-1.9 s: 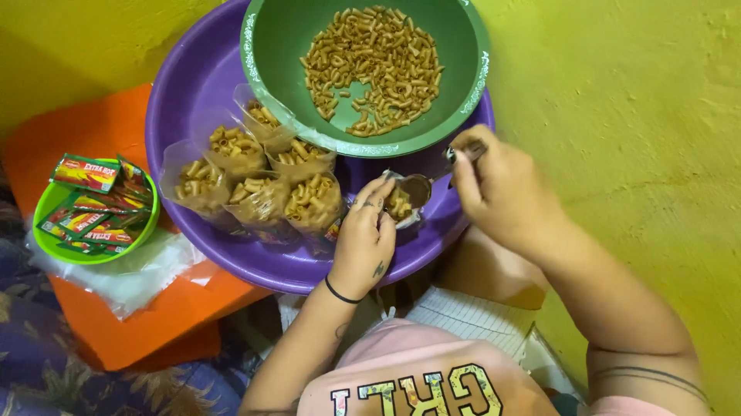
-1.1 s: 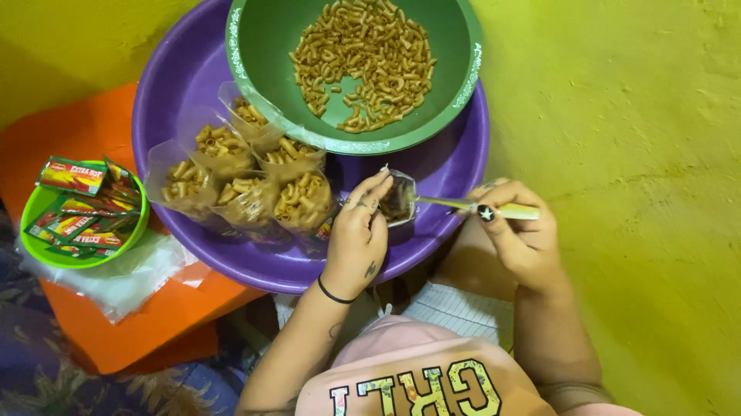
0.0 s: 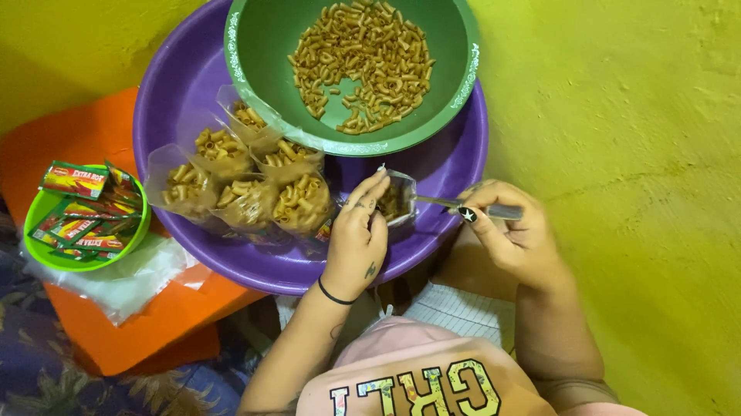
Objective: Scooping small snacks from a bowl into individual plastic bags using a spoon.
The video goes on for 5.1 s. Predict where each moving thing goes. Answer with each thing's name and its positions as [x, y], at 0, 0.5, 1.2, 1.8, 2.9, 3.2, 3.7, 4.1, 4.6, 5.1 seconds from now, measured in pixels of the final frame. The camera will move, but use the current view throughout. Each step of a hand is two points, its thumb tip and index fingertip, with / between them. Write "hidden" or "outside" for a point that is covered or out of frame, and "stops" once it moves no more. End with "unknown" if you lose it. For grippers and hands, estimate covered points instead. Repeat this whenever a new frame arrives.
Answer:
metal spoon: [449, 203] [448, 206] [451, 206] [449, 207] [426, 206] [441, 211] [428, 203] [490, 125] [387, 63] [379, 53]
right hand: [463, 210]/[464, 216] [466, 212]/[467, 218] [468, 214]/[469, 219] [467, 214]/[469, 222] [437, 214]/[435, 219] [458, 217]/[458, 224] [436, 209]/[435, 214] [524, 127]/[526, 127] [409, 28]/[402, 33] [402, 35]/[395, 36]

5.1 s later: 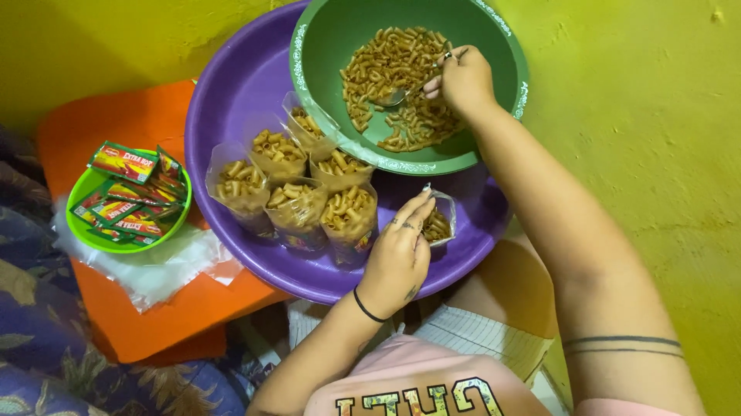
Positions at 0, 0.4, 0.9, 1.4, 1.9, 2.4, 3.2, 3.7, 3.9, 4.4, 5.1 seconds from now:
metal spoon: [427, 74] [423, 81] [441, 87] [523, 168] [525, 196] [496, 228] [486, 233] [479, 223] [488, 229] [487, 219] [482, 218]
right hand: [452, 59]/[445, 60] [453, 71]/[437, 71] [481, 70]/[462, 69] [572, 147]/[555, 147] [558, 219]/[546, 201] [520, 234]/[511, 246] [511, 241]/[506, 256] [507, 227]/[499, 240] [517, 237]/[509, 250] [510, 209]/[497, 214] [507, 208]/[493, 214]

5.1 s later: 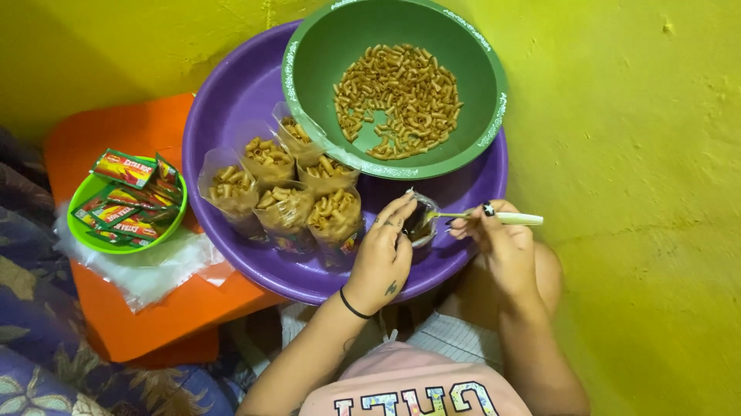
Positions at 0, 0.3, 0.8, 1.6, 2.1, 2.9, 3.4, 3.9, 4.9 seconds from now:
small clear plastic snack bag: [418, 222] [416, 223] [417, 224] [421, 222] [419, 221] [418, 222] [423, 225] [426, 227] [429, 233]
left hand: [399, 234]/[416, 197] [395, 233]/[412, 195] [397, 232]/[416, 197] [405, 230]/[419, 198] [407, 232]/[414, 193] [409, 236]/[406, 188] [406, 236]/[404, 187] [403, 234]/[402, 187] [403, 238]/[397, 186]
right hand: [488, 206]/[476, 213] [468, 217]/[459, 225] [478, 214]/[467, 220] [482, 219]/[468, 228] [487, 217]/[473, 226] [468, 218]/[456, 225] [468, 217]/[458, 224] [473, 218]/[461, 225] [481, 220]/[471, 226]

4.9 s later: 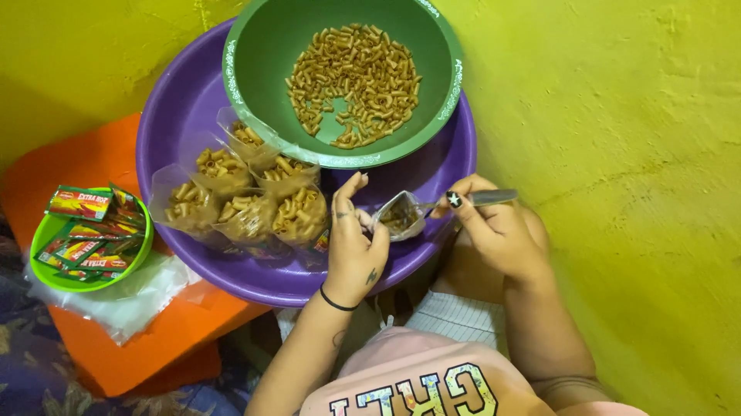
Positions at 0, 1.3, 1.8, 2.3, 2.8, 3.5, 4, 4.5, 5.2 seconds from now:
left hand: [374, 228]/[358, 176] [370, 224]/[368, 181] [377, 229]/[371, 184] [372, 226]/[370, 185] [375, 233]/[363, 185] [366, 226]/[352, 181] [377, 226]/[361, 182] stops
right hand: [446, 197]/[438, 205] [429, 207]/[421, 217] [430, 207]/[422, 216] [436, 207]/[429, 215] [451, 209]/[443, 209] [439, 206]/[433, 215] [436, 197]/[427, 203] [437, 193]/[428, 201] [437, 191]/[428, 199]

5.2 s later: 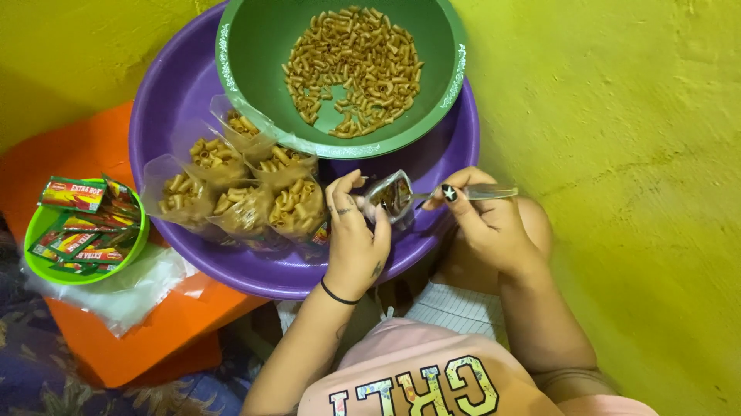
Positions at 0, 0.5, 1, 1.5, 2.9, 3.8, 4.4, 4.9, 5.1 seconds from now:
metal spoon: [442, 195] [436, 196] [441, 191] [447, 192] [400, 60] [387, 66] [388, 61] [392, 45] [389, 39]
left hand: [371, 210]/[362, 177] [372, 210]/[365, 171] [381, 212]/[373, 172] [376, 213]/[371, 175] [377, 219]/[384, 183] stops
right hand: [440, 183]/[430, 191] [434, 186]/[424, 194] [440, 185]/[430, 190] [448, 187]/[439, 192] [423, 41]/[429, 31] [401, 48]/[396, 57] [407, 50]/[406, 46] [412, 43]/[408, 34] [407, 27]/[404, 29]

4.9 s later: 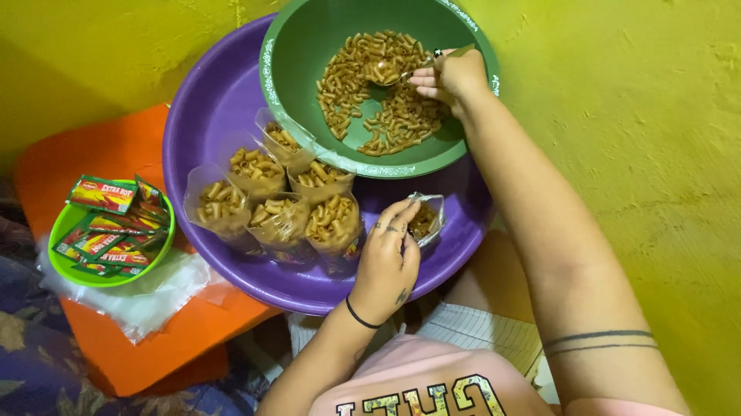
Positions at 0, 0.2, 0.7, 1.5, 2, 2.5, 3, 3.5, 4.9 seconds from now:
metal spoon: [421, 67] [422, 62] [470, 123] [487, 199] [484, 208] [467, 226] [475, 234] [463, 233] [459, 229]
right hand: [442, 66]/[437, 58] [441, 53]/[437, 53] [493, 110]/[486, 113] [510, 190]/[501, 190] [500, 222]/[488, 206] [477, 236]/[480, 238] [485, 239]/[482, 245] [463, 241]/[463, 244] [461, 233]/[461, 237]

